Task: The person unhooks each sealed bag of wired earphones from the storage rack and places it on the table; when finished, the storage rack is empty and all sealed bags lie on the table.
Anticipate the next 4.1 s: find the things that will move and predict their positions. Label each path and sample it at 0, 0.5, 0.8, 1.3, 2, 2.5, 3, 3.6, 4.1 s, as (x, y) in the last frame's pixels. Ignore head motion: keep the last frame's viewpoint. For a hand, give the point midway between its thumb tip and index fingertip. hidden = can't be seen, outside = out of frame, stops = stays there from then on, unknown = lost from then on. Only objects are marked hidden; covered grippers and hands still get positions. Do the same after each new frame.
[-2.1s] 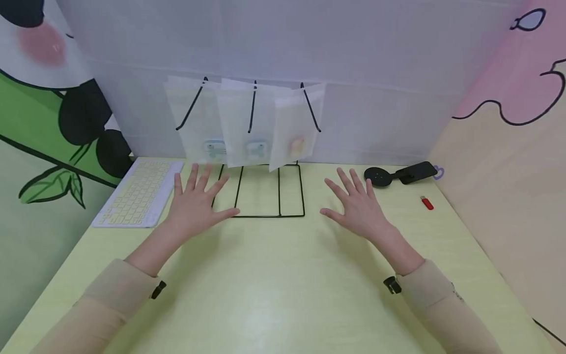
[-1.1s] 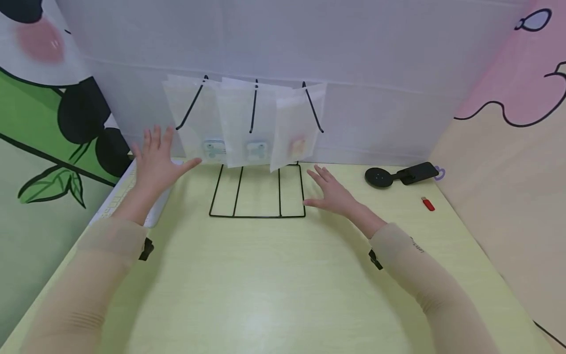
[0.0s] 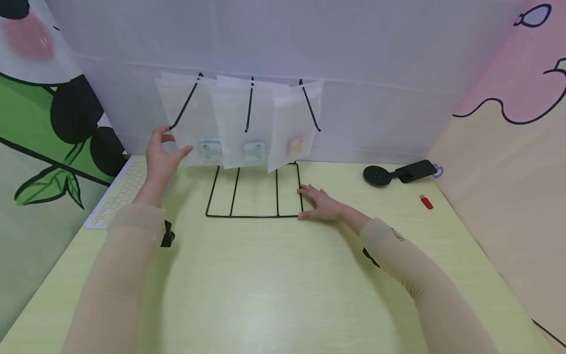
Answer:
white sealed bag of light blue earphones: (190, 122) (189, 126) (188, 127) (189, 127) (185, 128) (180, 132) (173, 143) (164, 155) (147, 173)
left hand: (173, 136) (176, 143) (171, 144) (163, 142) (152, 144) (146, 145) (137, 148) (128, 162) (109, 170)

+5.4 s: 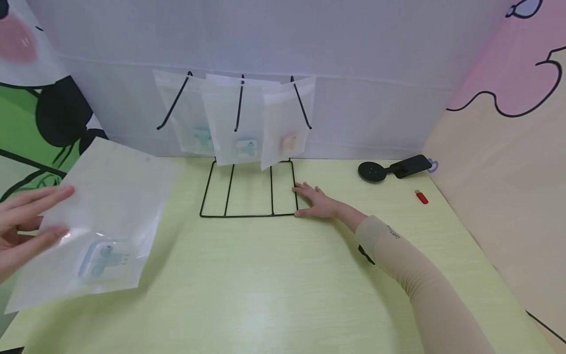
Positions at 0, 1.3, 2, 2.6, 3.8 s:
white sealed bag of light blue earphones: (99, 224) (133, 285) (123, 294) (115, 293) (118, 292)
left hand: (67, 206) (101, 277) (94, 294) (84, 292) (132, 142)

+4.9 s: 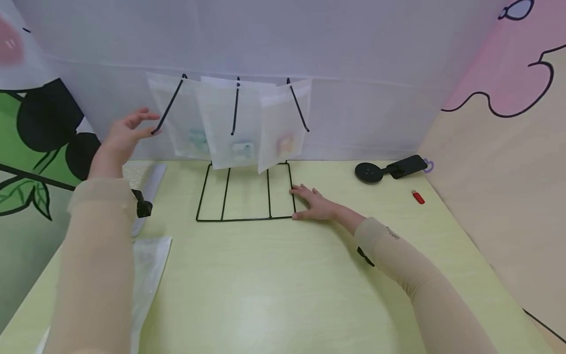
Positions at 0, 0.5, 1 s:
left hand: (154, 121) (159, 124) (168, 132)

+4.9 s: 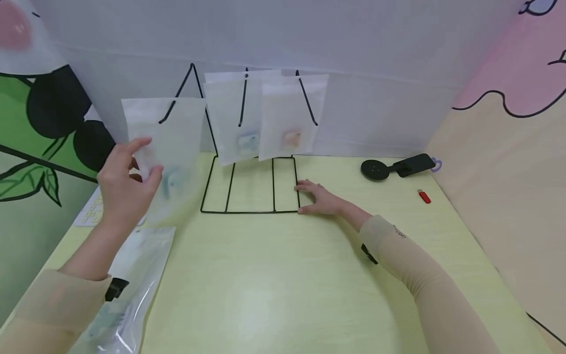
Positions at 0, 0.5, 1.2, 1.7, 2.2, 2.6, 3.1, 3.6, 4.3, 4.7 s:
white sealed bag of teal earphones: (164, 155) (160, 172) (153, 191) (154, 211) (180, 237) (192, 252) (202, 261) (208, 276) (204, 291) (207, 292)
left hand: (149, 153) (141, 171) (124, 188) (126, 204) (153, 224) (163, 232) (175, 243) (179, 259) (174, 280) (176, 261)

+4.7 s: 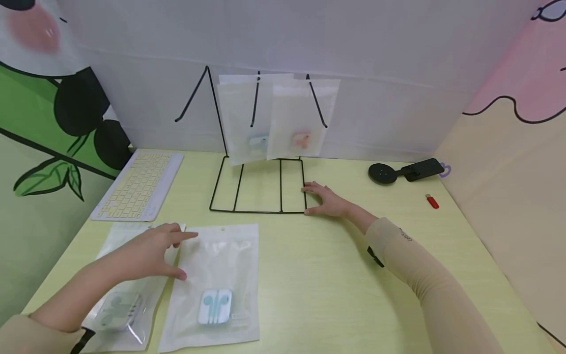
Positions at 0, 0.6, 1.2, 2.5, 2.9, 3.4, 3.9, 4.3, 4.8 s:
left hand: (187, 255) (205, 180) (219, 144) (232, 128) (234, 128) (229, 127) (224, 127) (222, 130) (219, 134)

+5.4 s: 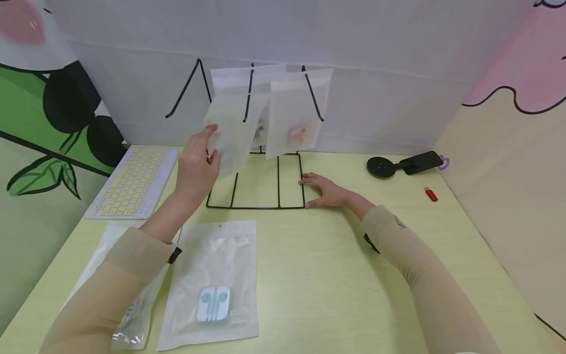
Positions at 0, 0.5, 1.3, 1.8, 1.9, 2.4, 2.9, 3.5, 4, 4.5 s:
white sealed bag of blue earphones: (233, 133) (229, 139) (223, 142) (216, 149) (215, 150) (210, 160) (201, 170) (179, 192) (187, 219) (203, 240)
left hand: (209, 138) (196, 144) (187, 153) (182, 157) (182, 158) (174, 165) (164, 174) (143, 189) (153, 209) (172, 227)

